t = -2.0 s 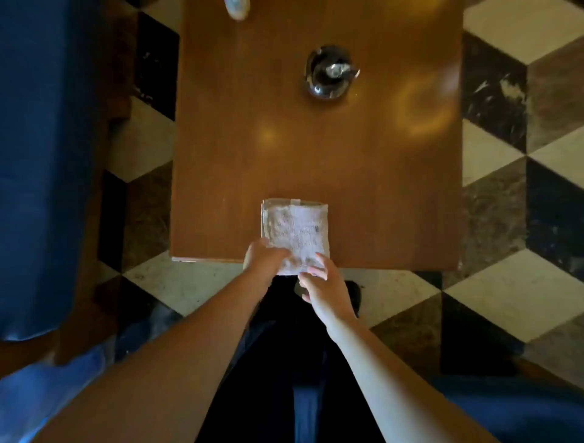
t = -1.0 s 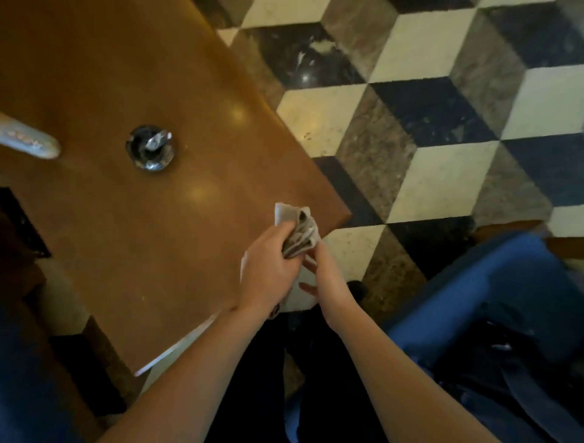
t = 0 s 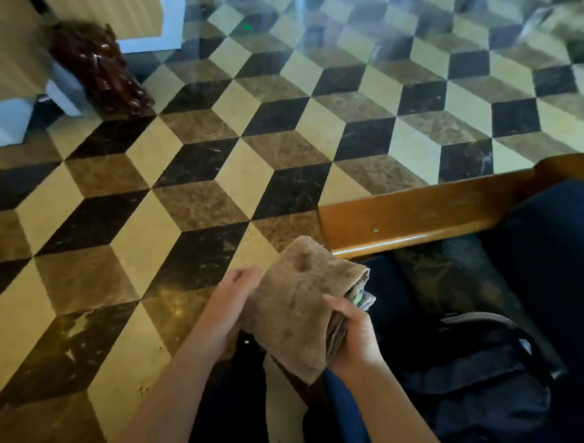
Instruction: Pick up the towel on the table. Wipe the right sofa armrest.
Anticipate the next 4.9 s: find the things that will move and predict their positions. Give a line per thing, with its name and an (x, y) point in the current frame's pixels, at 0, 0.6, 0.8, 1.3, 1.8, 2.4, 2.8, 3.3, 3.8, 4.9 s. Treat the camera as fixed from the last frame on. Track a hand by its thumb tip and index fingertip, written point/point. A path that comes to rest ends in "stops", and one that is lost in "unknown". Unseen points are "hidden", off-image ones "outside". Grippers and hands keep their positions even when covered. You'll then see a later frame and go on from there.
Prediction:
folded light gray towel: (301, 306) (314, 212) (331, 193) (373, 145) (349, 163) (345, 223) (367, 223) (435, 202) (441, 205) (350, 232)
left hand: (260, 262)/(256, 271) (313, 186)/(310, 195) (329, 171)/(326, 181) (380, 123)/(378, 130) (388, 145)/(384, 154) (400, 181)/(398, 187) (422, 193)/(435, 199) (467, 187)/(476, 190) (467, 185)/(480, 189) (397, 202)/(409, 214)
right hand: (316, 300)/(305, 284) (317, 208)/(317, 211) (336, 195)/(335, 200) (385, 139)/(383, 146) (355, 166)/(350, 170) (358, 212)/(346, 229) (376, 214)/(365, 234) (440, 200)/(441, 209) (447, 190)/(444, 215) (372, 234)/(351, 246)

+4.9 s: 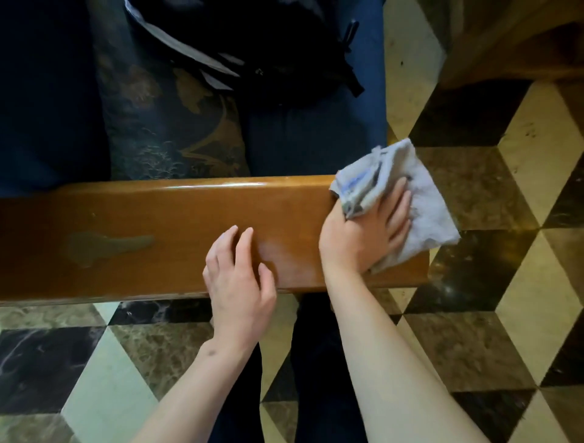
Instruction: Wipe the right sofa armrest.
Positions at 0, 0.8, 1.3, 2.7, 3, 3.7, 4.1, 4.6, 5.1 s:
folded light gray towel: (397, 203) (366, 252) (301, 258) (141, 223) (119, 223) (70, 252) (149, 243) (271, 243) (126, 242)
left hand: (261, 263)/(248, 231) (235, 259)/(223, 240) (210, 284)/(206, 247) (44, 285)/(34, 260) (15, 278)/(6, 253) (14, 292)/(0, 269) (115, 278)/(97, 255) (226, 251)/(214, 221) (1, 293)/outside
right hand: (348, 192)/(395, 176) (364, 281)/(348, 254) (253, 290)/(279, 244) (132, 242)/(144, 209) (95, 240)/(126, 198) (70, 308)/(49, 279) (152, 296)/(120, 267) (229, 276)/(240, 238) (95, 285)/(86, 238)

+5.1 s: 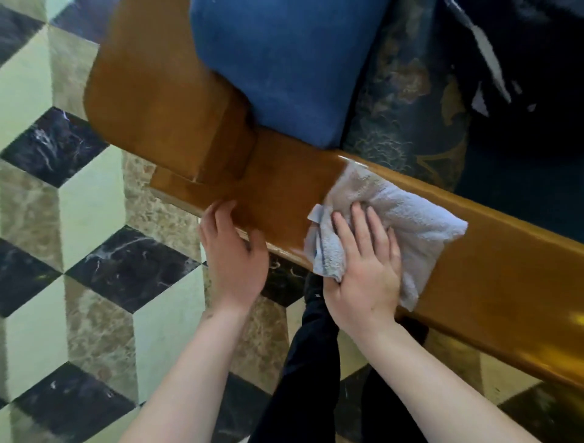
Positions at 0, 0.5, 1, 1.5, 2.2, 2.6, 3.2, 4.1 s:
folded light gray towel: (383, 232) (294, 216) (299, 196) (366, 256) outside outside (283, 198) outside
left hand: (253, 226)/(238, 202) (227, 215)/(219, 199) (229, 212)/(231, 198) (323, 286)/(314, 252) outside (411, 255)/(411, 234) (200, 225)/(211, 200) outside
right hand: (330, 257)/(341, 210) (291, 267)/(262, 241) (248, 230)/(262, 184) (356, 306)/(332, 271) outside (506, 308)/(579, 289) (240, 236)/(250, 188) unknown

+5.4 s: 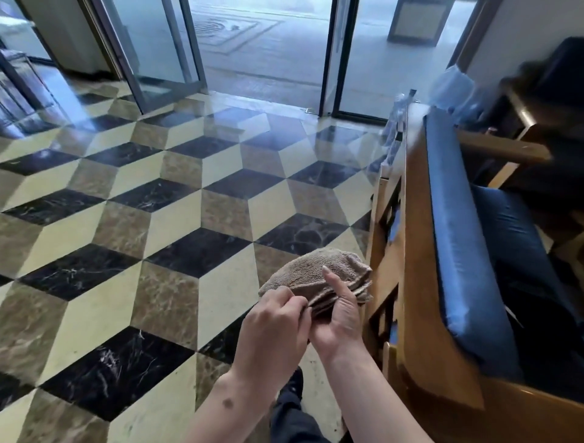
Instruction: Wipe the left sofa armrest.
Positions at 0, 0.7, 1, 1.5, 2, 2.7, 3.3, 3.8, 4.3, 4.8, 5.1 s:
folded light gray towel: (317, 279) (292, 132) (291, 100) (316, 74) (356, 47) (398, 51) (438, 60) (463, 70) (483, 81) (494, 93) (493, 96)
left hand: (308, 310)/(305, 310) (261, 130)/(284, 155) (276, 95)/(283, 106) (313, 67)/(316, 69) (354, 42)/(357, 50) (389, 49)/(388, 56) (430, 55)/(428, 63) (458, 61)/(460, 72) (496, 70)/(488, 83) (500, 89)/(497, 98) (498, 93)/(492, 98)
right hand: (316, 269)/(305, 267) (291, 130)/(283, 128) (292, 95)/(291, 100) (324, 69)/(319, 77) (373, 43)/(361, 48) (402, 44)/(404, 51) (442, 57)/(444, 64) (466, 76)/(471, 74) (486, 85)/(491, 88) (489, 90)/(494, 101) (487, 90)/(491, 105)

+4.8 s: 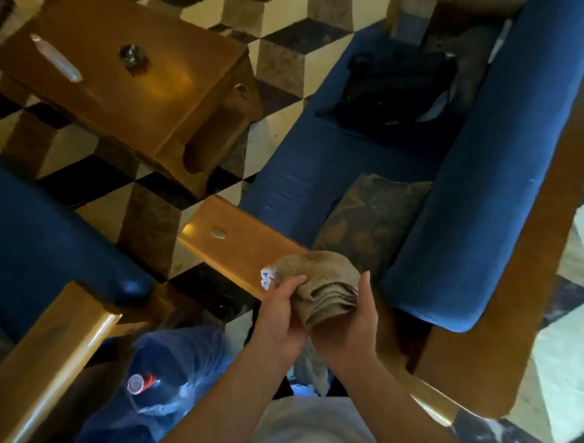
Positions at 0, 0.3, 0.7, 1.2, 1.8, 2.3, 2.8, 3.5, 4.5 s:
folded light gray towel: (315, 285) (308, 289) (304, 318) (353, 366) (367, 336) (356, 320) (319, 286) (271, 257) (364, 331)
left hand: (307, 279)/(310, 269) (294, 289)/(309, 287) (287, 320)/(297, 310) (299, 352)/(290, 355) (308, 304)/(315, 279) (299, 304)/(307, 263) (272, 261)/(276, 243) (236, 240)/(240, 226) (342, 325)/(350, 304)
right hand: (357, 273)/(312, 272) (355, 282)/(317, 271) (333, 310)/(309, 298) (345, 364)/(349, 353) (354, 322)/(377, 311) (350, 306)/(376, 305) (310, 270)/(333, 264) (246, 273)/(255, 243) (338, 337)/(349, 312)

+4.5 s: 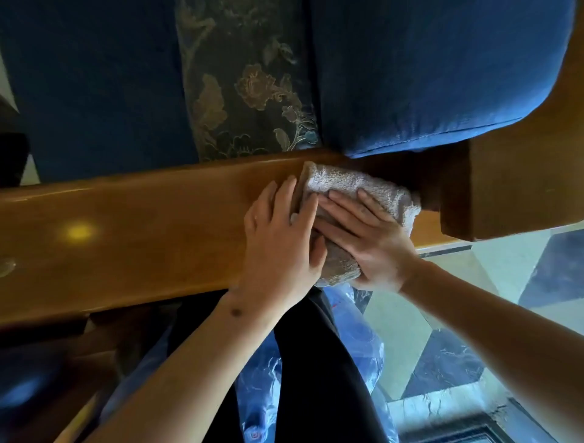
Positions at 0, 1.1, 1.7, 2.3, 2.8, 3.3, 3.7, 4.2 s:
folded light gray towel: (351, 219) (304, 219) (174, 241) outside outside (224, 214) (343, 210) (183, 225)
left hand: (318, 239)/(308, 200) (171, 251)/(154, 223) (18, 291)/outside outside outside (149, 281)/(142, 251) (189, 264)/(177, 237) (41, 287)/outside
right hand: (323, 254)/(314, 210) (270, 251)/(283, 197) (132, 240)/(170, 199) outside (7, 327)/outside (214, 262)/(187, 213) (312, 225)/(329, 177) (129, 225)/(172, 186)

